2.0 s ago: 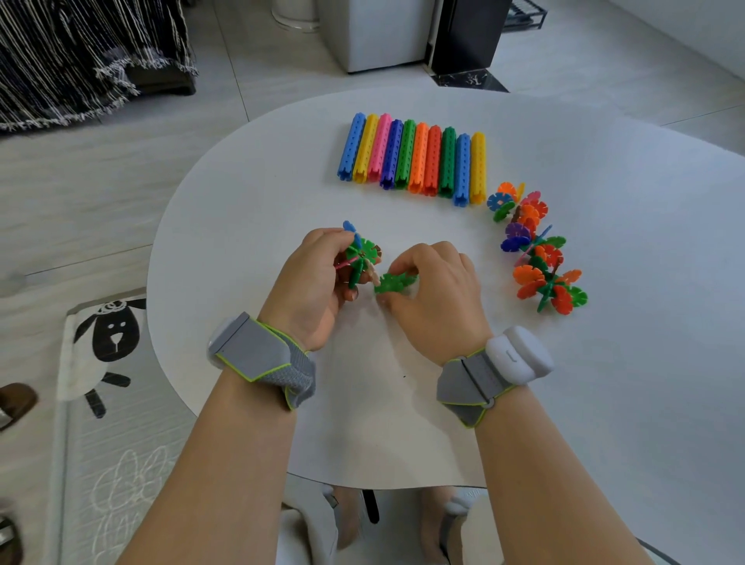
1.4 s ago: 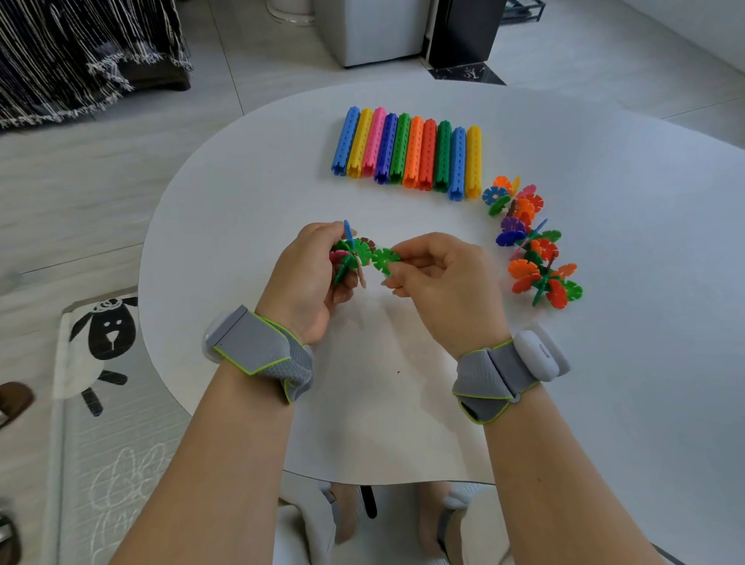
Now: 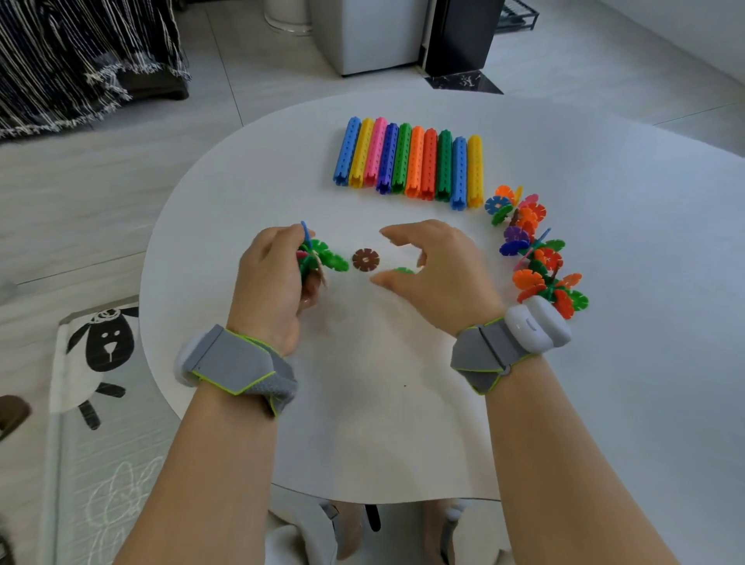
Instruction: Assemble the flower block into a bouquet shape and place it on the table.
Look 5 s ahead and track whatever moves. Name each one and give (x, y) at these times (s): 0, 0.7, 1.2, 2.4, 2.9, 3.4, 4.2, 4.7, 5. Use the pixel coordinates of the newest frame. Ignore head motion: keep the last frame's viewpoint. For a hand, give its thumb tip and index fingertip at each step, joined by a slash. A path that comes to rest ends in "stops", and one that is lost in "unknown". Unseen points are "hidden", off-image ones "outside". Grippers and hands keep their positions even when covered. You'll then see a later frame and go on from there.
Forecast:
mostly green flower block cluster: (312, 255) (325, 265) (349, 273) (366, 275) (371, 275) (383, 264) (371, 258) stops
green flower disc: (335, 262) (345, 274) (363, 293) (374, 296) (379, 294) (400, 282) (369, 278) (363, 282) (360, 277)
brown flower disc: (365, 260) (358, 260) (382, 268) (396, 281) (392, 279) (401, 262) (385, 268) (381, 279) (380, 277)
left hand: (305, 233)/(317, 235) (315, 233)/(331, 246) (335, 244)/(369, 244) (362, 253)/(370, 263) (356, 256)/(376, 263) (378, 224)/(382, 234) (362, 235)/(367, 232) (365, 236)/(378, 235) (363, 231)/(375, 236)
right hand: (370, 267)/(378, 224) (349, 258)/(360, 262) (393, 274)/(388, 269) (404, 285)/(405, 283) (405, 284)/(401, 286) (415, 264)/(409, 260) (399, 274)/(403, 267) (408, 272)/(412, 260) (406, 272)/(406, 263)

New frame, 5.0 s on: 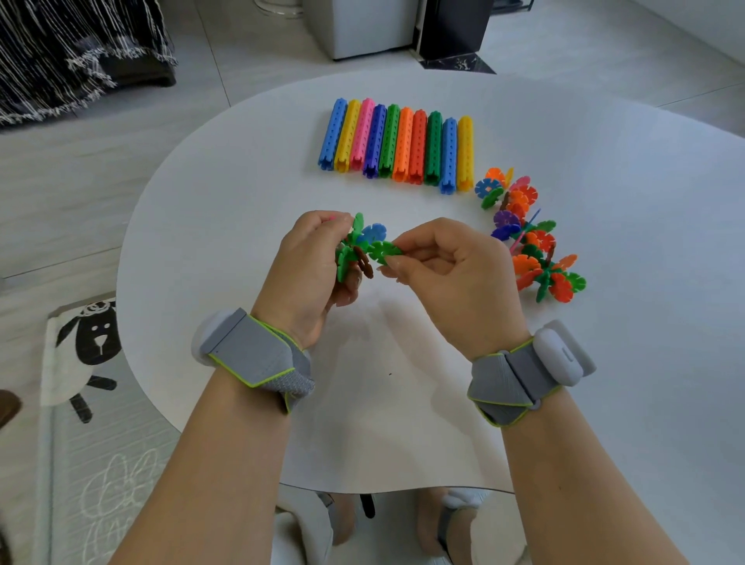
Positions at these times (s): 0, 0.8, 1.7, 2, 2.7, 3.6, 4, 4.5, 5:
mostly green flower block cluster: (359, 246) (366, 245) (369, 248) (370, 249) (371, 250) (382, 247) (410, 229) (425, 237) hidden
green flower disc: (343, 263) (351, 263) (352, 266) (355, 268) (357, 270) (372, 270) hidden hidden hidden
brown flower disc: (364, 263) (372, 260) (373, 266) (376, 268) (378, 265) (391, 268) (414, 249) (431, 255) hidden
green flower disc: (385, 252) (392, 249) (393, 252) (391, 255) (390, 253) (398, 251) (424, 237) (442, 247) hidden
left hand: (345, 216)/(359, 220) (352, 217)/(362, 226) (355, 214)/(367, 221) (358, 214)/(368, 225) (353, 220)/(365, 235) (368, 220)/(358, 217) (388, 232)/(387, 200) (403, 227)/(395, 195) (472, 186)/(493, 149)
right hand: (390, 257)/(389, 247) (398, 259)/(405, 252) (400, 267)/(410, 259) (395, 266)/(404, 260) (396, 261)/(406, 260) (404, 251)/(405, 249) (440, 239)/(427, 232) (486, 230)/(476, 221) (462, 250)/(492, 221)

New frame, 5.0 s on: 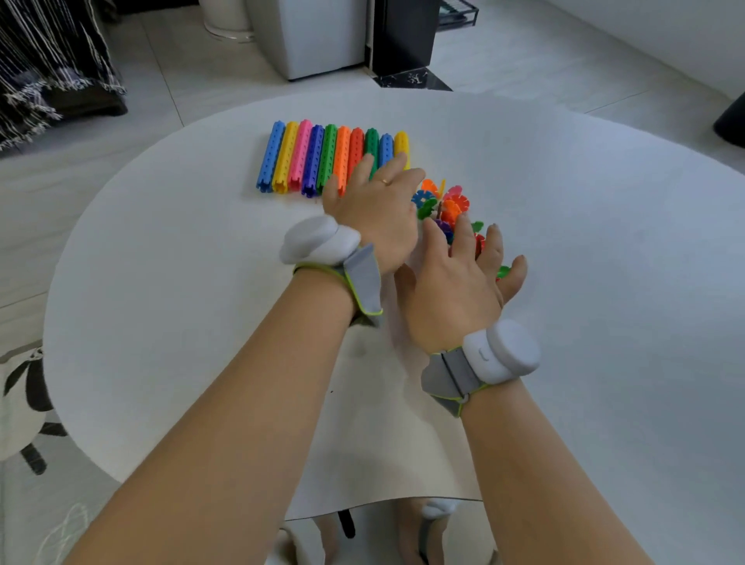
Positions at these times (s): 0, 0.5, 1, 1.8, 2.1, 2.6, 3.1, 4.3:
mostly green flower block cluster: hidden hidden hidden hidden (271, 255) (252, 231) (241, 221) (245, 216)
orange, blue and pink flower block cluster: (441, 202) (438, 216) (354, 236) (307, 246) (309, 246) (309, 246) (315, 244) (314, 239)
purple, blue and red flower block cluster: (456, 233) (464, 237) (387, 246) (366, 241) (366, 241) (366, 241) (359, 238) (350, 238)
orange, red and green flower block cluster: (498, 268) (509, 264) (456, 265) (398, 265) (406, 262) (422, 236) (421, 236) (415, 234)
left hand: (403, 199)/(420, 163) (393, 224)/(428, 202) (307, 258)/(343, 219) (262, 256)/(287, 192) (270, 275)/(253, 203) (225, 244)/(233, 189) (297, 256)/(303, 219) (290, 258)/(301, 217)
right hand: (402, 261)/(428, 231) (440, 270)/(444, 256) (401, 264)/(391, 256) (405, 257)/(383, 234) (407, 273)/(422, 220) (437, 246)/(438, 220) (373, 275)/(368, 227) (366, 276)/(364, 225)

